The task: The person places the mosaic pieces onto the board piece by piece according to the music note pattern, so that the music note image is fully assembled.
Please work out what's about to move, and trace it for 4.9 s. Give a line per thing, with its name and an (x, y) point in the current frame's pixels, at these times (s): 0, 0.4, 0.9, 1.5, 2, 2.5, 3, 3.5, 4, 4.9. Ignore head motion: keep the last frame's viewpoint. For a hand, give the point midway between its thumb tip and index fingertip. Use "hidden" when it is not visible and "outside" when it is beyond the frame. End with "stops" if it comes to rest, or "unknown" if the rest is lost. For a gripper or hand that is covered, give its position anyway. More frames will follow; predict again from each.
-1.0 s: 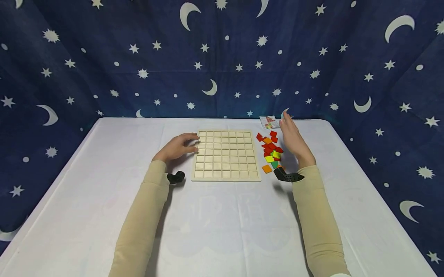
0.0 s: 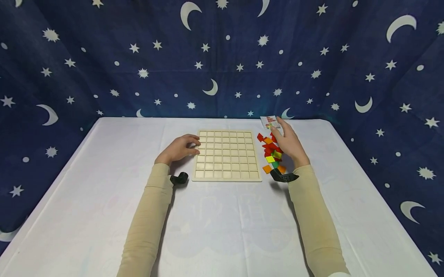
red square tile: (274, 134) (273, 135) (273, 136) (274, 134) (273, 134) (274, 134) (274, 134) (267, 127) (243, 128) (225, 133)
right hand: (277, 121) (270, 132) (270, 140) (279, 136) (277, 134) (278, 134) (278, 134) (269, 128) (244, 127) (226, 133)

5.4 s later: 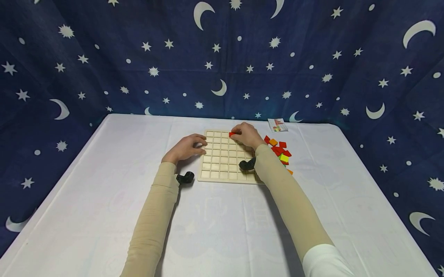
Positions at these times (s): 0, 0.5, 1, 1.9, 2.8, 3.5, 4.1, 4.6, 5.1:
right hand: (233, 135) (233, 135) (234, 134) (268, 136) stops

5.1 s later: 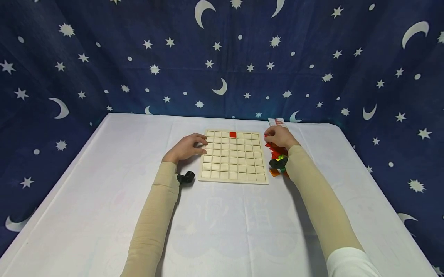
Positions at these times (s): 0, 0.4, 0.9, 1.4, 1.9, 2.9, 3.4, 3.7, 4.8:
red triangle tile: (266, 136) (265, 133) (252, 133) (242, 132) (241, 133) stops
right hand: (268, 137) (265, 134) (252, 134) (242, 134) (242, 134) (240, 136) (242, 134) (253, 132) (288, 143)

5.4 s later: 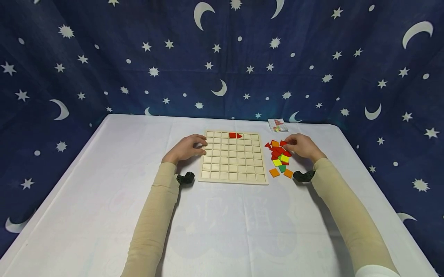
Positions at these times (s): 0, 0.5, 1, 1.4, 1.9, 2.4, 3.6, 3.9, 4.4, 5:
red square tile: (283, 144) (284, 144) (279, 133) (264, 130) (246, 132) (236, 138) (232, 141) stops
right hand: (287, 145) (286, 144) (280, 133) (265, 131) (246, 132) (237, 138) (234, 142) (235, 140) (260, 134) (285, 144)

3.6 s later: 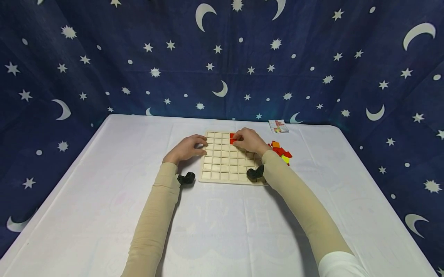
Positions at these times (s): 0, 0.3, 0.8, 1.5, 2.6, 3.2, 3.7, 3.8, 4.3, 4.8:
right hand: (235, 142) (236, 141) (261, 134) (285, 145) (284, 149) stops

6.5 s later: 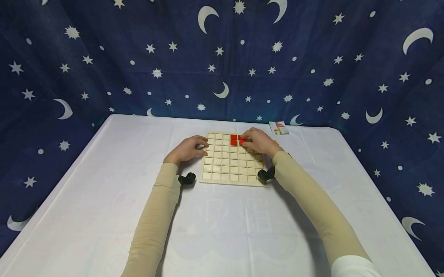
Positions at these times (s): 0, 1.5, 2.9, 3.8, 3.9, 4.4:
right hand: (244, 142) (243, 143) (273, 147) stops

